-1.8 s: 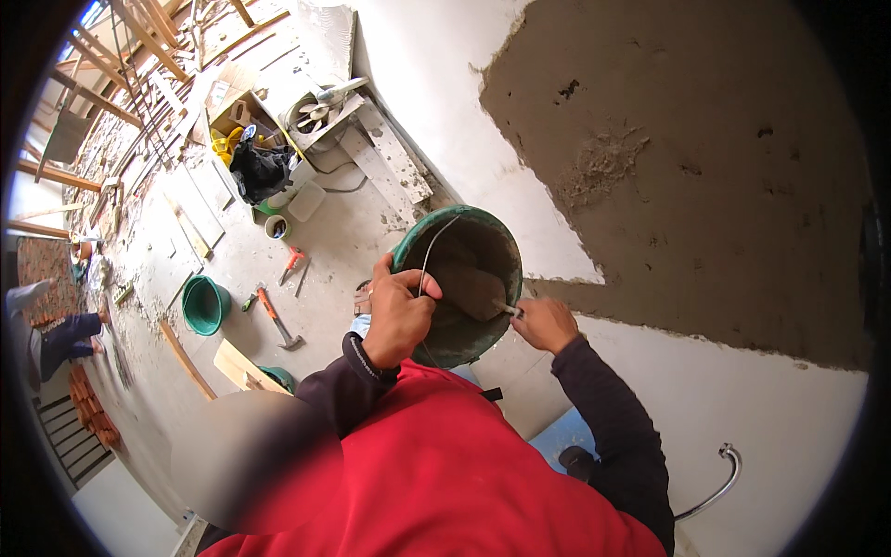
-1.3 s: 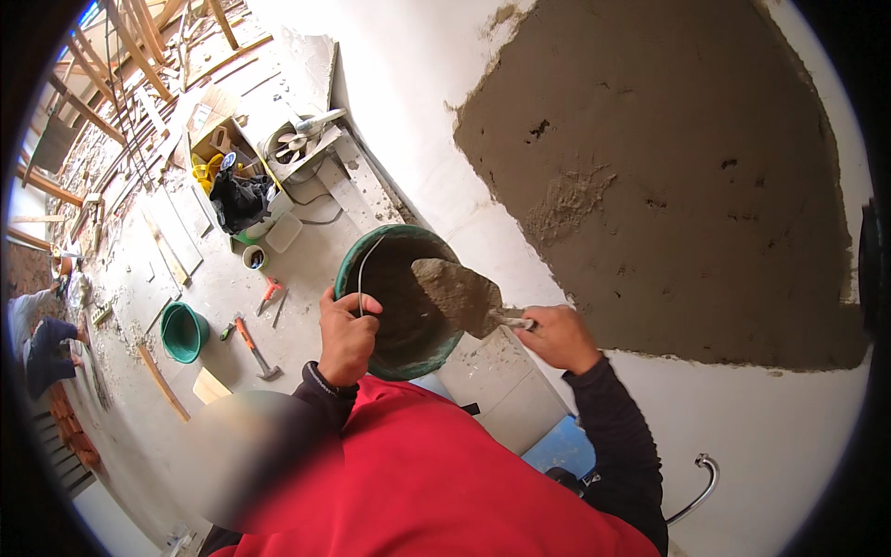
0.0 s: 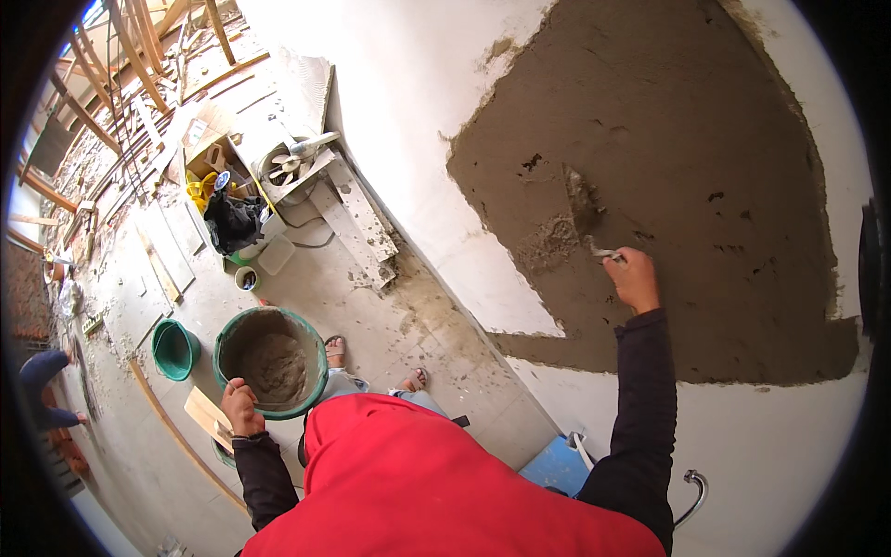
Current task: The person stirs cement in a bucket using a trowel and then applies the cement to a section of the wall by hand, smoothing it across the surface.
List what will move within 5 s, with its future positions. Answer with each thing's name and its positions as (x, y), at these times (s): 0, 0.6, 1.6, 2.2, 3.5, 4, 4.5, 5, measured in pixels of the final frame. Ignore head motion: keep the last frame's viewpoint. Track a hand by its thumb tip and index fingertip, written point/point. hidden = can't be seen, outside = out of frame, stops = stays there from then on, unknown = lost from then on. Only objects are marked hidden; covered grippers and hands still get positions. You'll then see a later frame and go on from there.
green cement bucket with wire handle: (270, 362) (291, 351) (278, 374) (279, 354) (269, 326) (295, 317) (331, 312) (391, 322)
pointed metal trowel: (582, 219) (590, 296) (600, 263) (514, 256) (609, 161) (551, 200) (659, 178) (459, 328)
left hand: (250, 394)/(240, 380) (266, 383)/(260, 371) (257, 404)/(250, 391) (258, 386)/(251, 376) (242, 356)/(242, 349) (264, 336)/(263, 326) (299, 329)/(296, 321) (360, 335)/(366, 331)
right hand: (607, 260)/(616, 262) (619, 324)/(624, 331) (627, 309)/(636, 310) (571, 290)/(581, 286) (612, 214)/(622, 217) (560, 257)/(571, 257) (649, 239)/(655, 239) (492, 356)/(503, 354)

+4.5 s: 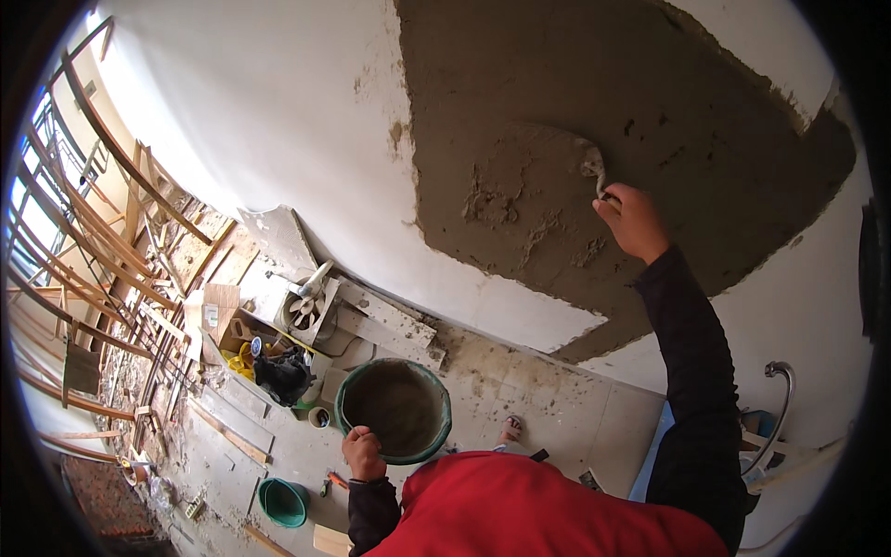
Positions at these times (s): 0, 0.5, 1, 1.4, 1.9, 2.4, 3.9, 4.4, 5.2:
green cement bucket with wire handle: (393, 411) (437, 395) (463, 391) (433, 392) (381, 419) (355, 447) (454, 392) (496, 385) (454, 401)
pointed metal trowel: (571, 149) (498, 370) (499, 393) (490, 365) (530, 166) (509, 190) (596, 300) (509, 390) (597, 352)
left hand: (373, 436)/(367, 431) (418, 417)/(421, 412) (446, 410)/(447, 404) (420, 415)/(418, 408) (371, 447)/(364, 442) (336, 470)/(329, 467) (435, 413)/(437, 411) (475, 403)/(480, 397) (428, 430)/(429, 427)
right hand: (596, 205)/(604, 199) (536, 377)/(546, 370) (539, 400)/(546, 390) (542, 373)/(552, 365) (577, 189)/(582, 193) (540, 231)/(548, 222) (613, 327)/(620, 318) (535, 400)/(545, 393) (641, 364)/(644, 363)

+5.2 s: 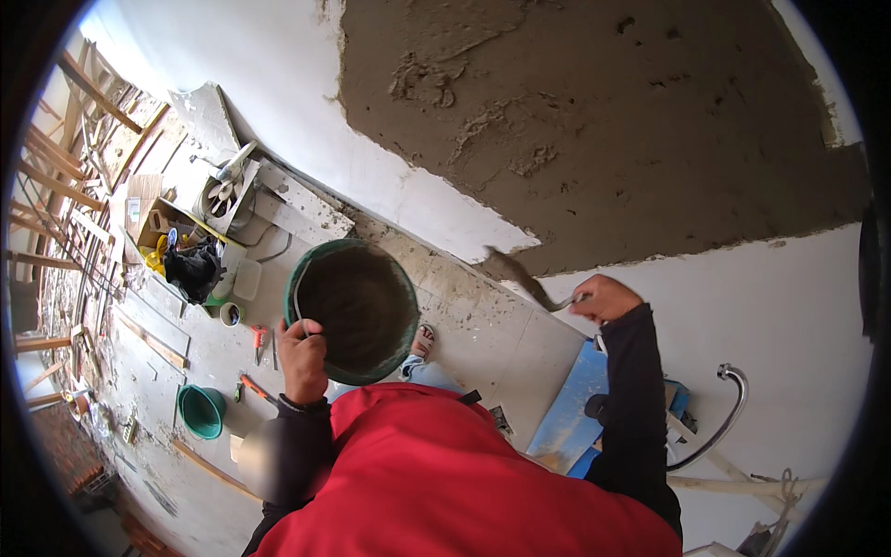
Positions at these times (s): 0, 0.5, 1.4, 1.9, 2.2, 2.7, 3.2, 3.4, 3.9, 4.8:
green cement bucket with wire handle: (351, 311) (281, 355) (303, 342) (329, 332) (359, 321) (397, 310) (363, 312) (336, 324) (284, 373) (325, 353)
pointed metal trowel: (526, 280) (577, 239) (706, 229) (617, 203) (490, 236) (424, 311) (445, 299) (512, 257) (520, 233) (547, 254)
left hand: (319, 343)/(320, 340) (259, 396)/(256, 389) (275, 382)/(272, 374) (305, 360)/(301, 353) (337, 344)/(338, 340) (375, 332)/(379, 327) (336, 343)/(338, 337) (308, 362)/(306, 356) (268, 405)/(259, 399) (304, 394)/(296, 386)
right hand: (575, 308)/(578, 307) (587, 284)/(587, 275) (689, 258)/(689, 258) (614, 239)/(624, 230) (537, 274)/(545, 264) (452, 325)/(459, 315) (493, 318)/(498, 306) (553, 282)/(561, 284) (538, 272)/(546, 262) (561, 286)/(569, 283)

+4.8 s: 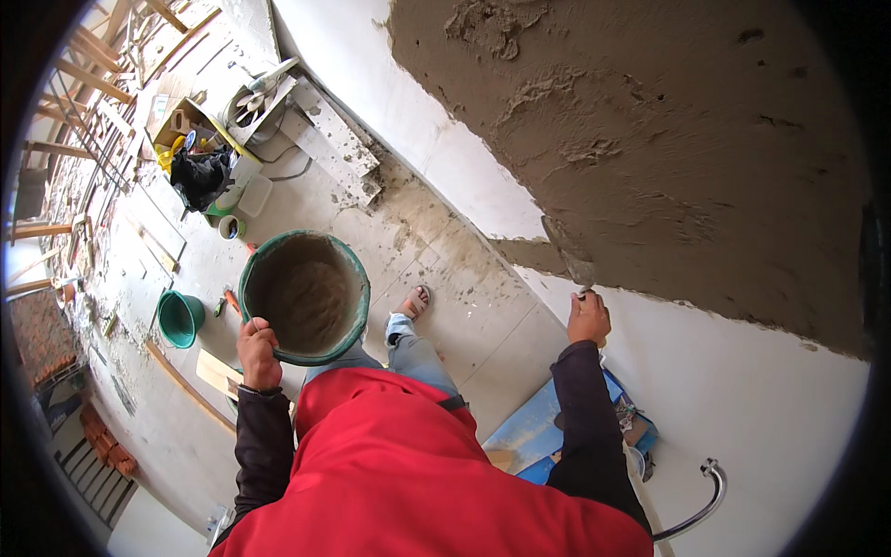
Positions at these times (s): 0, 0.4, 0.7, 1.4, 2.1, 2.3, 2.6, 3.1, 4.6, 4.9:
green cement bucket with wire handle: (303, 297) (321, 296) (346, 294) (398, 287) (344, 296) (319, 306) (297, 312) (308, 308) (299, 307) (295, 305)
pointed metal trowel: (572, 256) (597, 251) (584, 278) (428, 295) (554, 242) (582, 247) (540, 240) (598, 225) (552, 176) (544, 183)
left hand: (270, 336)/(264, 325) (291, 335)/(284, 326) (317, 327)/(316, 322) (373, 316)/(378, 309) (315, 330)/(314, 326) (293, 343)/(290, 339) (275, 349)/(266, 341) stops
right hand: (576, 296)/(586, 295) (595, 296)/(606, 291) (570, 304)/(581, 306) (471, 318)/(480, 314) (581, 281)/(587, 288) (598, 291)/(603, 297) (557, 269)/(566, 270) (614, 273)/(625, 272) (573, 223)/(586, 220) (567, 239)/(582, 231)

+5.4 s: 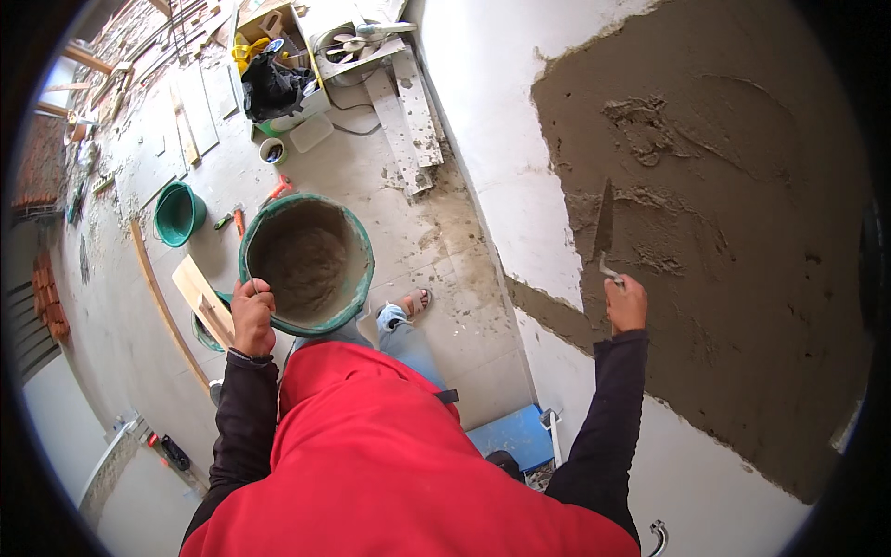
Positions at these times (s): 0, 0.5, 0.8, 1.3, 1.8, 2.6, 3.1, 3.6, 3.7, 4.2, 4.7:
green cement bucket with wire handle: (306, 263) (279, 263) (288, 250) (271, 232) (232, 230) (236, 236) (228, 227) (234, 230) (239, 233) (274, 237) (318, 225)
pointed metal trowel: (604, 233) (572, 233) (621, 227) (569, 150) (540, 167) (554, 137) (579, 159) (575, 255) (567, 299) (598, 339) (600, 328)
left hand: (271, 296)/(264, 284) (244, 292)/(237, 282) (251, 278)/(246, 267) (229, 264)/(224, 252) (196, 257)/(198, 267) (212, 261)/(211, 260) (208, 249)/(209, 250) (216, 261)/(210, 249) (220, 268)/(211, 251) (247, 284)/(230, 258) (283, 262)/(271, 248)
right hand: (599, 283)/(604, 287) (584, 272)/(592, 273) (614, 282)/(626, 281) (582, 202)/(586, 210) (530, 209)/(541, 210) (550, 179)/(555, 182) (556, 193)/(564, 197) (560, 298)/(568, 299) (554, 333)/(561, 334) (588, 375)/(596, 374) (587, 362)/(595, 361)

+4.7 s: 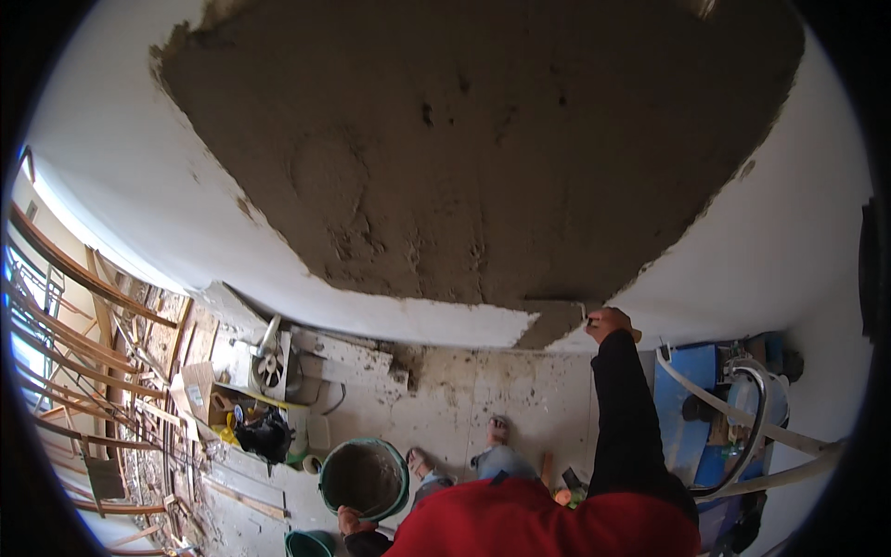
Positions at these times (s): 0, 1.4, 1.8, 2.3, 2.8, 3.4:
green cement bucket with wire handle: (363, 479) (380, 441) (365, 446) (358, 445) (330, 456) (346, 441)
pointed metal trowel: (560, 305) hidden (416, 441) (401, 406) (602, 115) (403, 417)
left hand: (372, 515)/(356, 515) (363, 455)/(365, 454) (349, 461)/(348, 459) (334, 466)/(331, 462) (316, 472)/(309, 466) (330, 459)/(333, 455)
right hand: (585, 330)/(591, 319) (449, 430)/(457, 428) (460, 456)/(467, 443) (477, 437)/(492, 414) (682, 160)/(687, 154) (434, 411)/(445, 408)

